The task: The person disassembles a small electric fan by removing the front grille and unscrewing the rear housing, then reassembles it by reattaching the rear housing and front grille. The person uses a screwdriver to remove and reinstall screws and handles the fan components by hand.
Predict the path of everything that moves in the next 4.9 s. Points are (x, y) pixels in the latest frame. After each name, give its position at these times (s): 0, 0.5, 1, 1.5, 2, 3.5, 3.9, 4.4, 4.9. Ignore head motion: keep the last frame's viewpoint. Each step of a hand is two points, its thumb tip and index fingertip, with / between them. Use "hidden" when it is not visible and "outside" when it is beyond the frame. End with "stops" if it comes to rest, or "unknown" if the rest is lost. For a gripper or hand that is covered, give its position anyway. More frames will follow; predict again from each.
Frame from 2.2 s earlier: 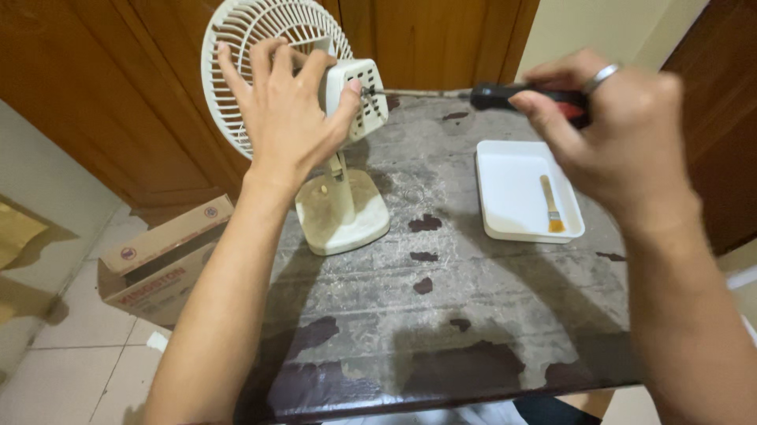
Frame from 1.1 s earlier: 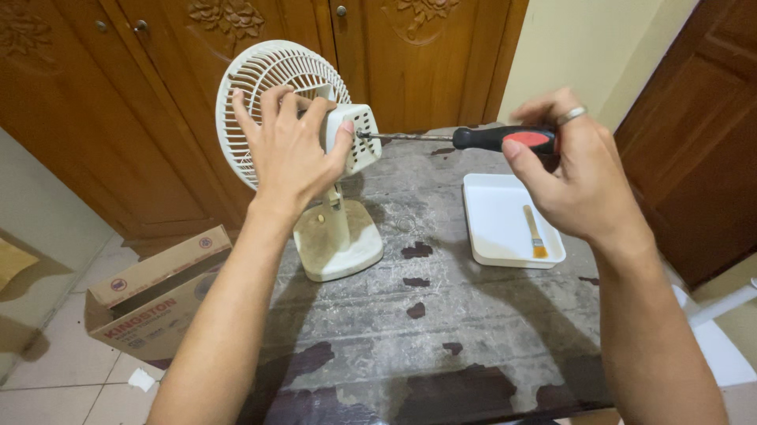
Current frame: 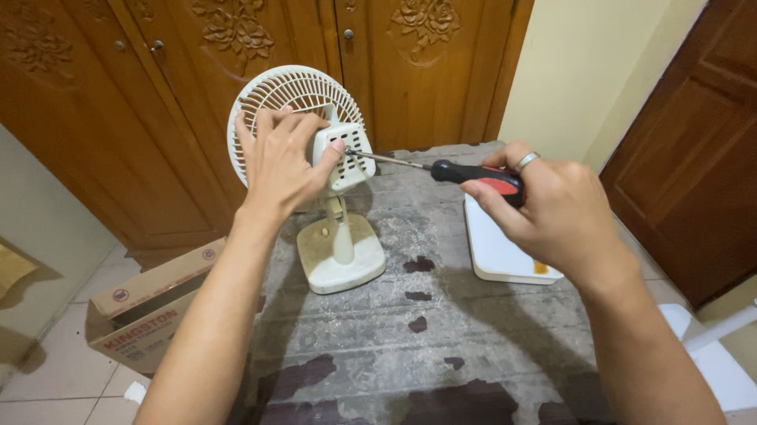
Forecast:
black and red screwdriver: (442, 170) (450, 158) (452, 153) (448, 157) (444, 148) stops
left hand: (340, 147)/(323, 131) (344, 146)/(325, 122) (344, 142)/(323, 117) stops
right hand: (470, 186)/(491, 166) (477, 165)/(486, 153) (486, 151)/(487, 145) (482, 162)/(492, 158) (480, 152)/(492, 139) (484, 147)/(500, 130) (482, 149)/(491, 128) (482, 143)/(495, 125) (486, 137)/(495, 134)

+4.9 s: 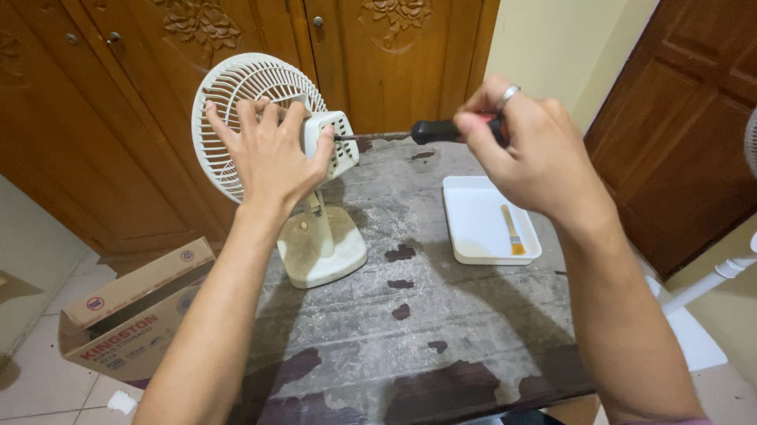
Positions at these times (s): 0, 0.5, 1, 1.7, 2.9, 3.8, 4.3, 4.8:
white desk fan body: (307, 155) (308, 156) (308, 155) (315, 163) (335, 160) (337, 158) (335, 168) (334, 165)
black and red screwdriver: (422, 132) (422, 131) (421, 134) (500, 208) (454, 235) hidden hidden hidden
translucent fan blade: hidden hidden hidden hidden (254, 184) (238, 196) (285, 188) (281, 188)
left hand: (326, 133)/(300, 104) (326, 132)/(301, 107) (326, 131)/(299, 108) (326, 178)/(299, 138) (284, 217)/(279, 210) (246, 192)/(238, 179) (292, 191)/(284, 179) (291, 195)/(277, 182)
right hand: (462, 121)/(472, 118) (459, 125)/(474, 121) (451, 132)/(469, 118) (512, 219)/(517, 207) (362, 186)/(354, 171) (385, 95)/(377, 78) (348, 114)/(344, 96) (347, 111)/(344, 94)

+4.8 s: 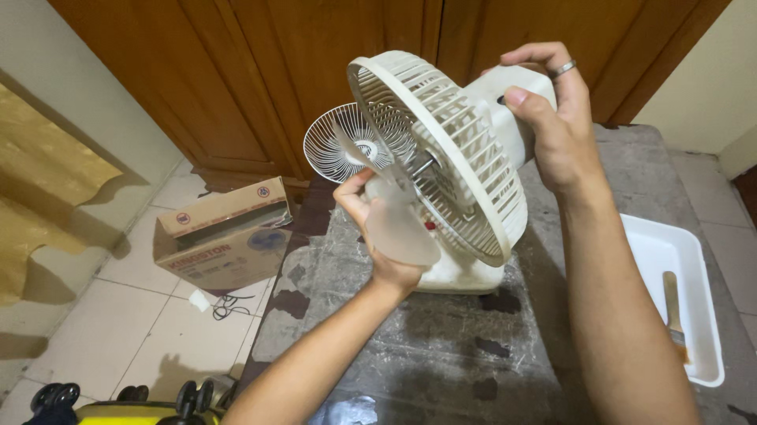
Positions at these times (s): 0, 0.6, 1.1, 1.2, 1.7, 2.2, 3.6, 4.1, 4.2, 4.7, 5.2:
white desk fan body: (464, 172) (464, 171) (471, 165) (473, 171) (460, 167) (460, 151) (456, 168) (452, 159) (449, 159) (458, 146) (485, 167)
translucent fan blade: (384, 192) (390, 189) (409, 172) (410, 178) (399, 179) (397, 157) (407, 204) stops
left hand: (394, 204)/(377, 175) (388, 199)/(375, 171) (399, 189)/(387, 162) (401, 189)/(390, 160) (366, 189)/(348, 154) (325, 127)/(319, 102) (347, 144)/(349, 116) (397, 181)/(416, 172) (414, 210)/(421, 189) (429, 221)/(412, 197) (407, 210)/(410, 186)
right hand: (513, 96)/(512, 62) (511, 98)/(511, 65) (513, 103)/(499, 77) (516, 104)/(503, 78) (513, 101)/(502, 73) (500, 101)/(492, 76) (523, 115)/(541, 65) (457, 259)/(501, 218) (442, 275)/(488, 229) (440, 230)/(467, 198) (495, 224)/(504, 196)

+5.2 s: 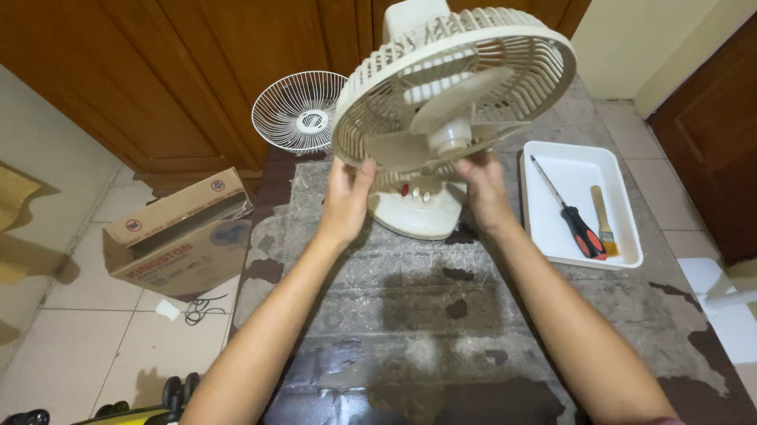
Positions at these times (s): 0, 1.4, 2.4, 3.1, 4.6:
white desk fan body: (438, 112) (414, 66) (412, 89) (418, 98) (443, 156)
white front fan grille: (305, 114) (305, 114) (305, 114) (309, 147) (327, 258)
left hand: (371, 160)/(371, 141) (325, 69)/(364, 91) (332, 158)/(323, 138) (344, 190)/(323, 174) (354, 246)/(350, 231)
right hand: (454, 165)/(459, 139) (404, 154)/(408, 144) (449, 150)/(453, 138) (406, 157)/(421, 135) (418, 214)/(426, 196)

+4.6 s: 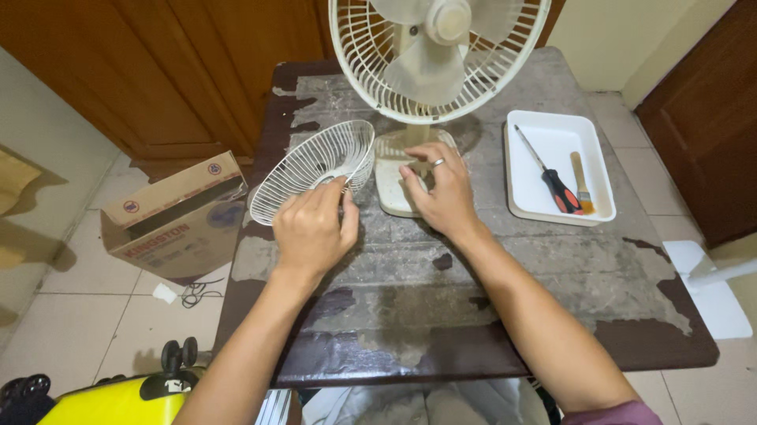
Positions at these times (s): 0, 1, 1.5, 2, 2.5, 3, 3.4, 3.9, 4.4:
white front fan grille: (315, 171) (363, 155) (387, 140) (401, 208) (360, 154) (385, 170) (389, 170) (388, 153) (433, 90)
left hand: (345, 194)/(340, 179) (271, 160)/(289, 161) (301, 166)/(310, 142) (342, 184)/(348, 177) (261, 172)/(286, 176) (330, 175)/(306, 138) (340, 178)/(321, 143) (335, 176)/(313, 155) (348, 113)/(325, 93)
right hand: (406, 170)/(413, 152) (458, 129)/(446, 138) (503, 110)/(476, 121) (447, 126)/(439, 125) (433, 155)/(429, 107) (452, 158)/(443, 91) (454, 154)/(447, 91) (467, 138)/(465, 78) (479, 115)/(527, 53)

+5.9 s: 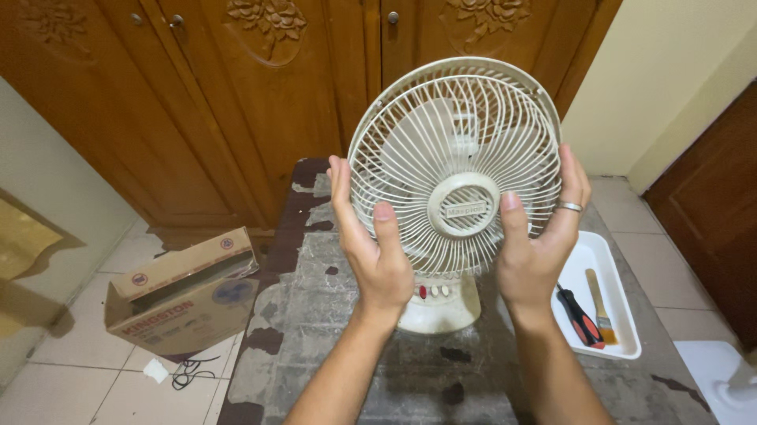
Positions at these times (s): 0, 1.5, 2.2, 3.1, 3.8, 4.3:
white front fan grille: (457, 183) (463, 182) (465, 183) (463, 177) (459, 172) (455, 165)
left hand: (383, 205)/(344, 164) (397, 208)/(347, 164) (394, 204)/(354, 157) (396, 196)/(358, 154) (388, 188)/(350, 150) (372, 171)/(348, 138)
right hand: (508, 193)/(563, 152) (513, 187)/(560, 149) (517, 187)/(563, 148) (515, 180)/(558, 145) (518, 172)/(553, 136) (531, 180)/(556, 139)

